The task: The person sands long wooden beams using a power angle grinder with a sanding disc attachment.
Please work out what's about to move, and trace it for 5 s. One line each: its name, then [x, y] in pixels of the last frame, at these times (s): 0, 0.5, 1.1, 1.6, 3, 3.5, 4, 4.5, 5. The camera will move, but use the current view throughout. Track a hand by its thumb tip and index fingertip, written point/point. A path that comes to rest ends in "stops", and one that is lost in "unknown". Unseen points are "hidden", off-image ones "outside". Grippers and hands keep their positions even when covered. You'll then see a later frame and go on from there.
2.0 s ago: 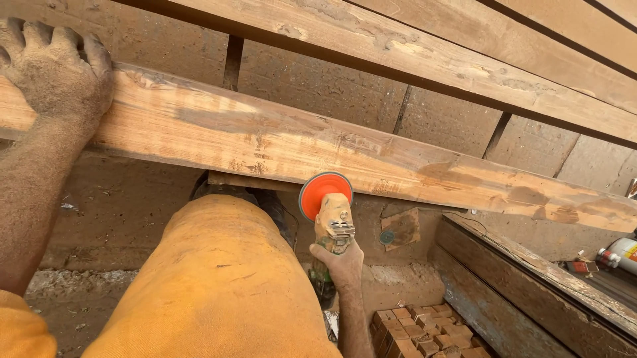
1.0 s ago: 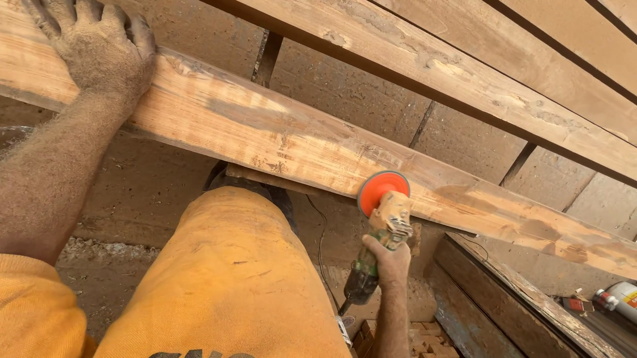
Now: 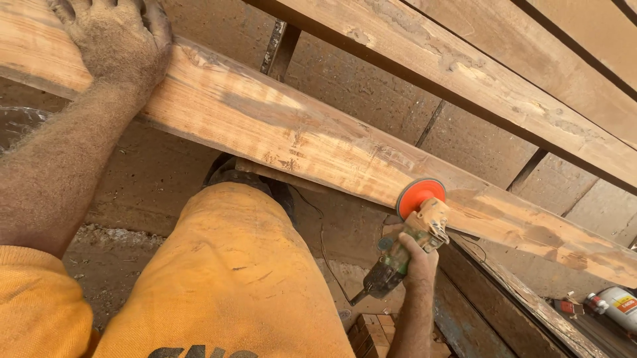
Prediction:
green angle grinder with orange sanding disc: [411, 239] [354, 228] [382, 233] [342, 237] [377, 217] [326, 187] [425, 224] [353, 216] [376, 223]
left hand: [140, 10]/outside [142, 12]/[132, 2] [142, 11]/[132, 8] [132, 15]/[124, 14] [146, 21]/[130, 9] [151, 19]/[129, 13] [149, 15]/[124, 3] outside outside
right hand: [399, 239]/[406, 234] [337, 239]/[352, 233] [367, 241]/[376, 238] [330, 248]/[344, 240] [362, 223]/[371, 219] [306, 198]/[332, 184] [418, 217]/[416, 219] [336, 224]/[352, 215] [363, 230]/[372, 226]

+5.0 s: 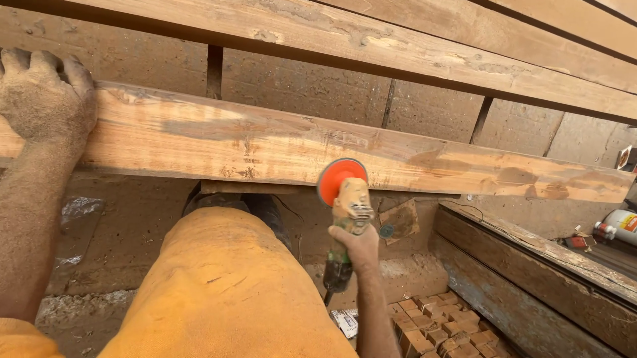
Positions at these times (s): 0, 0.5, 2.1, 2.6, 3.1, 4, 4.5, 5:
green angle grinder with orange sanding disc: [347, 219] [419, 235] hidden hidden [458, 283] [446, 260] [439, 245] [398, 257]
right hand: [335, 230]/[347, 222] [416, 228]/[416, 226] unknown

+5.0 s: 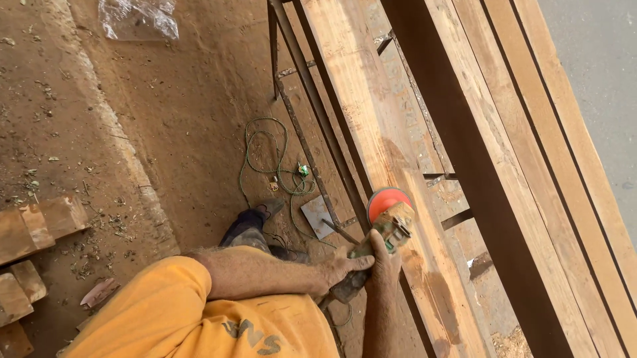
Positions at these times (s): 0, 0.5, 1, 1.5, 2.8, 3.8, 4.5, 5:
green angle grinder with orange sanding disc: [378, 241] [389, 209] [377, 193] [420, 278] [397, 276] [375, 230] [403, 305] [375, 254]
left hand: [372, 260]/[368, 267] [386, 219]/[381, 220] [370, 201]/[368, 206] [410, 288]/[401, 287] [395, 283]/[385, 279] [367, 245]/[361, 241] [399, 318]/[392, 309] [366, 272]/[364, 267]
right hand: [377, 235]/[377, 233] [392, 205]/[385, 204] [374, 188]/[366, 186] [416, 274]/[409, 268] [402, 271]/[392, 268] [372, 226]/[368, 221] [404, 301]/[400, 293] [372, 251]/[368, 243]

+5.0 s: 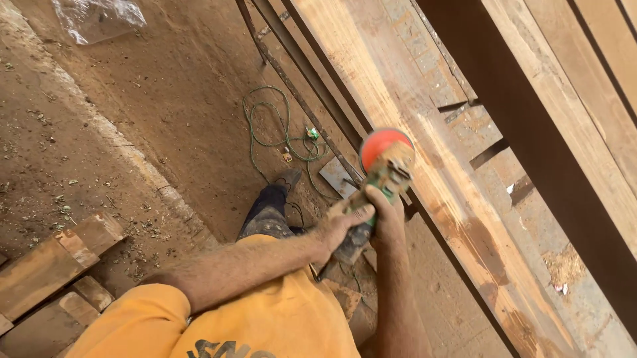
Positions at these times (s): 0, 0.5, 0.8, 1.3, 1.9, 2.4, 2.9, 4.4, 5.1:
green angle grinder with orange sanding disc: [378, 191] [388, 206] [453, 284] [405, 227] [448, 297] [410, 238] [448, 303] [410, 243] [445, 297]
left hand: [370, 212]/[371, 207] [379, 223]/[375, 222] [452, 296]/[434, 288] [400, 245]/[396, 239] [445, 309]/[427, 292] [398, 248]/[395, 244] [444, 320]/[427, 310] [402, 262]/[395, 255] [438, 316]/[427, 303]
right hand: [373, 189]/[371, 181] [384, 205]/[382, 197] [455, 280]/[448, 273] [400, 224]/[396, 215] [453, 292]/[444, 284] [405, 235]/[402, 224] [453, 302]/[449, 295] [404, 241]/[402, 230] [440, 298]/[434, 288]

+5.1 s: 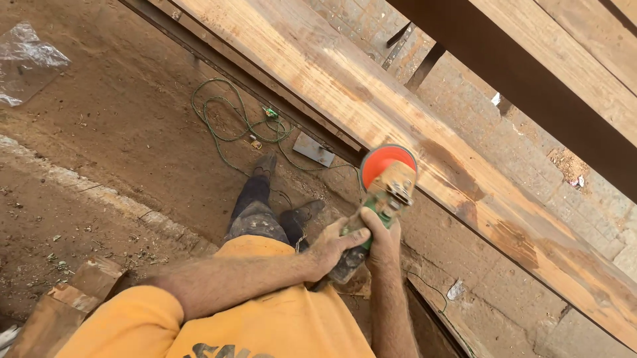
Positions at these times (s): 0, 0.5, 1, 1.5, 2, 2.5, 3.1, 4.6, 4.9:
green angle grinder with orange sanding disc: [376, 210] [387, 204] [385, 193] [291, 118] [366, 163] [310, 106] [421, 204] [363, 180] [445, 246]
left hand: [365, 229]/[365, 224] [382, 221]/[377, 224] [376, 210]/[373, 211] [281, 137]/[297, 147] [359, 178]/[358, 184] [298, 119]/[312, 128] [417, 214]/[411, 223] [354, 199]/[359, 207] [438, 256]/[426, 259]
right hand: [368, 213]/[370, 207] [384, 202]/[381, 198] [379, 191]/[378, 188] [280, 123]/[291, 123] [361, 159]/[362, 162] [296, 102]/[305, 101] [425, 193]/[421, 189] [349, 180]/[357, 177] [436, 240]/[433, 238]

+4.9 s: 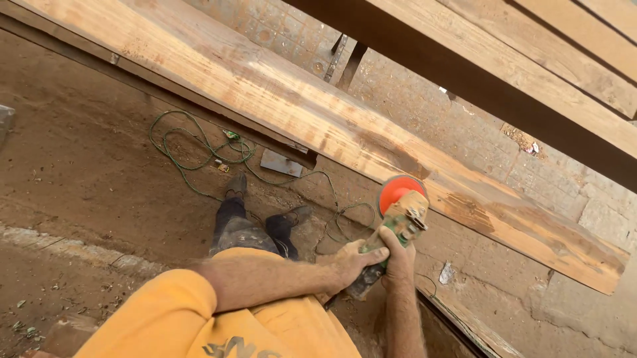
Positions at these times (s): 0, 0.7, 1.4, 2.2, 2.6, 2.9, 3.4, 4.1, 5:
green angle grinder with orange sanding disc: [394, 235] [431, 266] [439, 255] [444, 240] [414, 218] [413, 214] [362, 207] [441, 228] [440, 249]
left hand: [383, 247]/[379, 251] [370, 239]/[376, 207] [245, 60]/[233, 53] stops
right hand: [384, 231]/[385, 228] [425, 262]/[431, 255] [436, 243]/[439, 254] [438, 225]/[444, 236] [400, 215]/[414, 224] [398, 211]/[415, 219] [345, 208]/[367, 208] [432, 220]/[441, 231] [433, 237]/[442, 246]

